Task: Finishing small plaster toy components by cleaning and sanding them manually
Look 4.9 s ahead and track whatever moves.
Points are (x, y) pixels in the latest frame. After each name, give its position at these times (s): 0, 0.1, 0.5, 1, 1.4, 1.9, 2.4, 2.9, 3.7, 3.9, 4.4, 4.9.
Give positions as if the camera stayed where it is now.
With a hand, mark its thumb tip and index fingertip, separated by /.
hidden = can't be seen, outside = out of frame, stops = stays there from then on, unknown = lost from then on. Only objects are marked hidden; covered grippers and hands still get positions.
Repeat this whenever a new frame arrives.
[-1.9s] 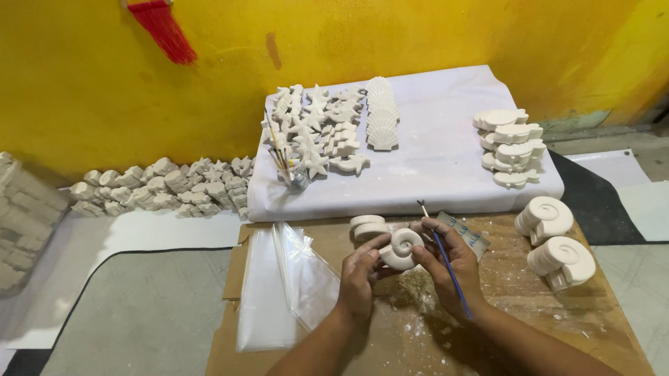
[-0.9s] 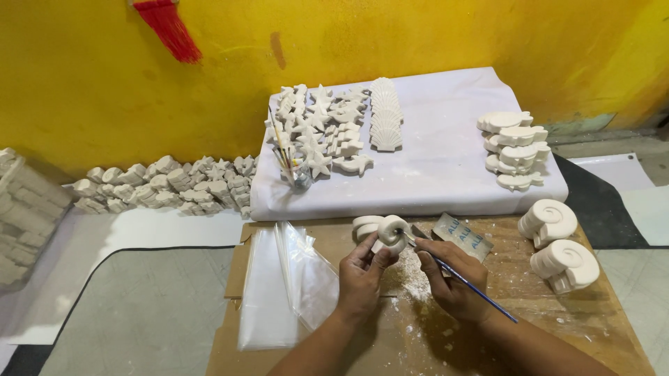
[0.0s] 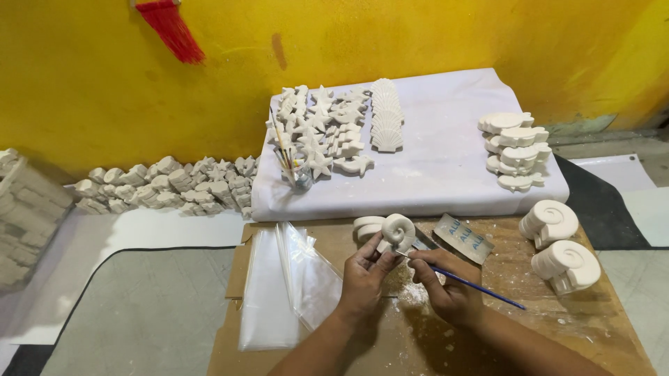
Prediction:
white plaster spiral shell: (397, 232) (401, 233) (401, 233) (395, 232) (395, 231) (398, 233) (400, 234) (400, 234) (400, 243) (398, 262) (401, 254) (395, 282)
thin blue paintbrush: (460, 280) (454, 280) (459, 283) (474, 273) (466, 277) (458, 282) (464, 275) (463, 276) (442, 258) (424, 270) (430, 257) (420, 280)
right hand: (418, 264)/(411, 256) (415, 268)/(405, 253) (420, 263)/(412, 258) (433, 255)/(421, 256) (423, 263)/(411, 260) (423, 255)/(417, 246) (428, 255)/(420, 243) (426, 255)/(418, 247) (412, 256)/(421, 221) (400, 281)/(399, 238) (399, 283)/(414, 225) (402, 306)/(395, 251)

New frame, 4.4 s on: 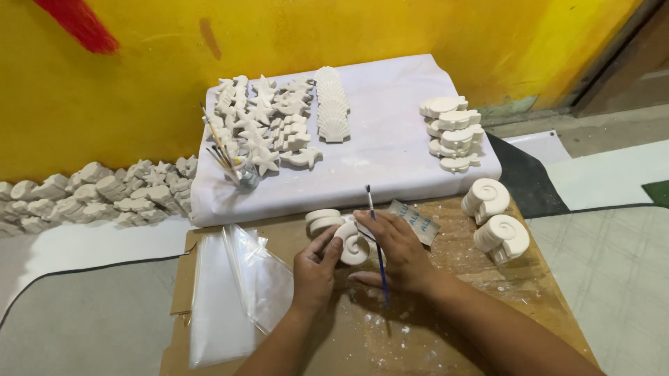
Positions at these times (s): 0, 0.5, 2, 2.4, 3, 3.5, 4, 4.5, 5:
white plaster spiral shell: (352, 245) (347, 275) (490, 220) (511, 232) stops
white plaster spiral shell: (326, 226) (326, 226) (326, 226) (329, 230) (344, 234) (346, 235) (319, 254) stops
thin blue paintbrush: (378, 247) (372, 272) (488, 263) (369, 251) (379, 250) (381, 253) (352, 289) stops
left hand: (340, 239)/(339, 226) (337, 242)/(341, 232) (310, 240)/(294, 217) (328, 240)/(323, 217) (340, 242)/(332, 229) (332, 237)/(338, 221) (280, 235)/(317, 216) (278, 234)/(318, 215) (289, 233)/(314, 216)
right hand: (351, 276)/(360, 217) (354, 300)/(342, 246) (444, 249)/(492, 222) (351, 240)/(352, 219) (358, 243)/(361, 219) (358, 246)/(364, 224) (344, 277)/(341, 276) (347, 267)/(345, 265) (335, 282)/(341, 262)

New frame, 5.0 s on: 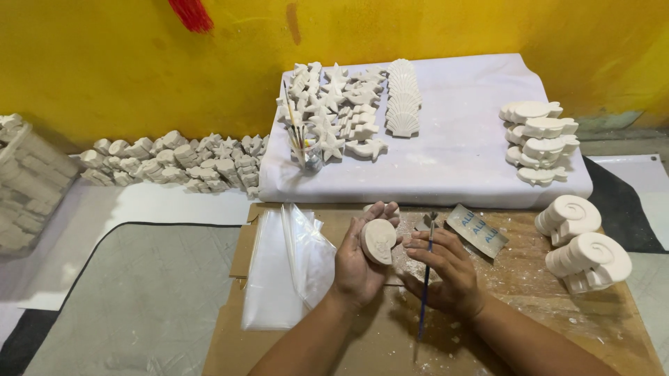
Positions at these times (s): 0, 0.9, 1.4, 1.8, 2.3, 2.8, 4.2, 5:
white plaster spiral shell: (378, 241) (410, 225) (387, 246) (367, 240) (383, 239) (385, 242) (382, 246) (390, 243)
thin blue paintbrush: (426, 278) (460, 253) (428, 286) (397, 277) (397, 277) (397, 277) hidden hidden
folded gray sandpaper strip: (426, 222) (426, 222) (426, 222) (426, 222) (432, 222) (423, 230) (400, 228) (382, 251)
left hand: (354, 217)/(381, 205) (396, 231)/(395, 216) (364, 223)/(391, 216) (345, 219)/(381, 214) (350, 218)/(394, 210) (359, 220)/(396, 213) (364, 223)/(395, 218) (367, 225)/(396, 224)
right hand: (398, 273)/(408, 254) (436, 226)/(433, 216) (401, 272)/(399, 250) (428, 244)/(409, 219) (435, 225)/(440, 216) (426, 241)/(430, 224) (403, 256)/(399, 231) (389, 287)/(381, 254)

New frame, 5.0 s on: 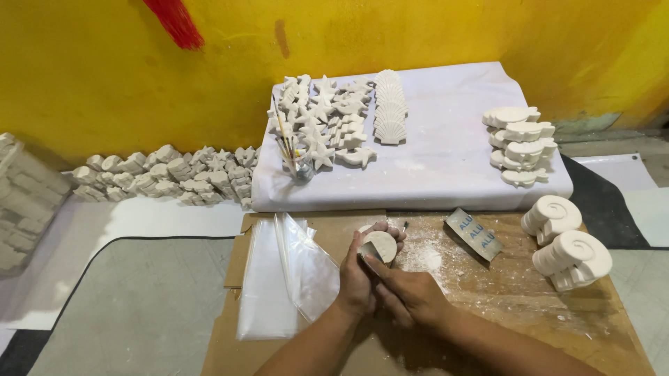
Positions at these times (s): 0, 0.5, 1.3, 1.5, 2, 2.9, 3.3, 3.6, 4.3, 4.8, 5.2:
white plaster spiral shell: (380, 248) (379, 254) (387, 251) (384, 257) (393, 254) (383, 260) (388, 253) (382, 257) stops
folded gray sandpaper strip: (369, 254) (394, 226) (378, 249) (399, 225) (384, 250) (398, 236) (379, 253) (387, 243) (387, 242) (385, 243) (394, 232)
left hand: (358, 230)/(385, 228) (362, 236)/(389, 226) (369, 238)/(395, 230) (368, 238)/(393, 229) (375, 242)/(398, 235) (374, 243)/(399, 233) (369, 242)/(398, 234) (367, 238)/(399, 231) (368, 238)/(398, 230) (368, 242)/(392, 229) (365, 241)/(391, 228)
right hand: (381, 290)/(371, 258) (397, 256)/(396, 226) (384, 285)/(382, 251) (398, 257)/(398, 228) (387, 284)/(383, 254) (395, 268)/(395, 237) (383, 289)/(377, 257) (388, 276)/(384, 247) (385, 278)/(385, 247) (389, 276)/(385, 246) (394, 263)/(392, 234)

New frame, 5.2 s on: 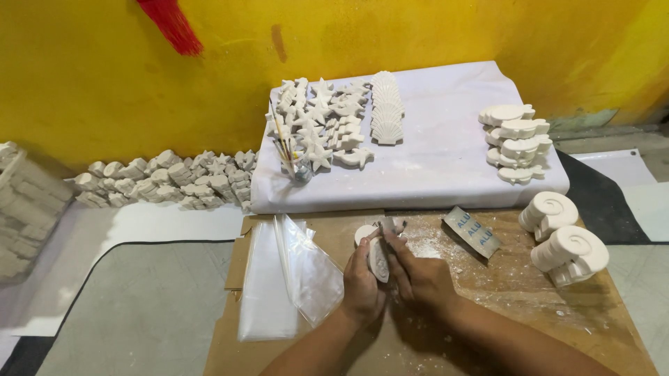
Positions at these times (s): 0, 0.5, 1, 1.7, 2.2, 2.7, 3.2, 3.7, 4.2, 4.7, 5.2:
folded gray sandpaper strip: (388, 229) (389, 231) (382, 240) (384, 235) (398, 229) (382, 246) (395, 223) (374, 249) (386, 224) (383, 234) (387, 230)
left hand: (363, 241)/(389, 227) (362, 240)/(386, 227) (360, 242)/(383, 225) (358, 242)/(387, 227) (359, 243)/(381, 225) (359, 241)/(383, 223) (358, 243)/(377, 226) (359, 241)/(382, 228) (357, 241)/(376, 228) (358, 242)/(386, 229) (358, 241)/(374, 227)
right hand: (392, 262)/(390, 233) (390, 269)/(390, 238) (388, 275)/(385, 245) (388, 275)/(385, 243) (395, 266)/(396, 234) (385, 279)/(382, 252) (397, 259)/(396, 230) (387, 285)/(381, 254) (395, 260)/(392, 234) (393, 271)/(387, 242) (394, 266)/(390, 240)

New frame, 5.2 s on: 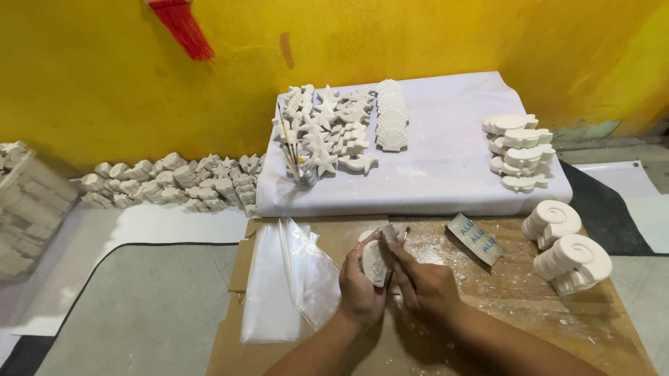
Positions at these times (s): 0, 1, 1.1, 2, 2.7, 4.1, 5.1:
folded gray sandpaper strip: (390, 235) (391, 238) (374, 257) (388, 233) (389, 233) (389, 231) (382, 239)
left hand: (361, 246)/(377, 231) (358, 247)/(376, 230) (361, 248)/(385, 233) (366, 251)/(388, 235) (369, 250)/(398, 240) stops
right hand: (397, 271)/(393, 245) (396, 274)/(394, 245) (386, 296)/(379, 266) (394, 270)/(390, 242) (398, 271)/(391, 242) (399, 269)/(396, 242) (395, 276)/(389, 250)

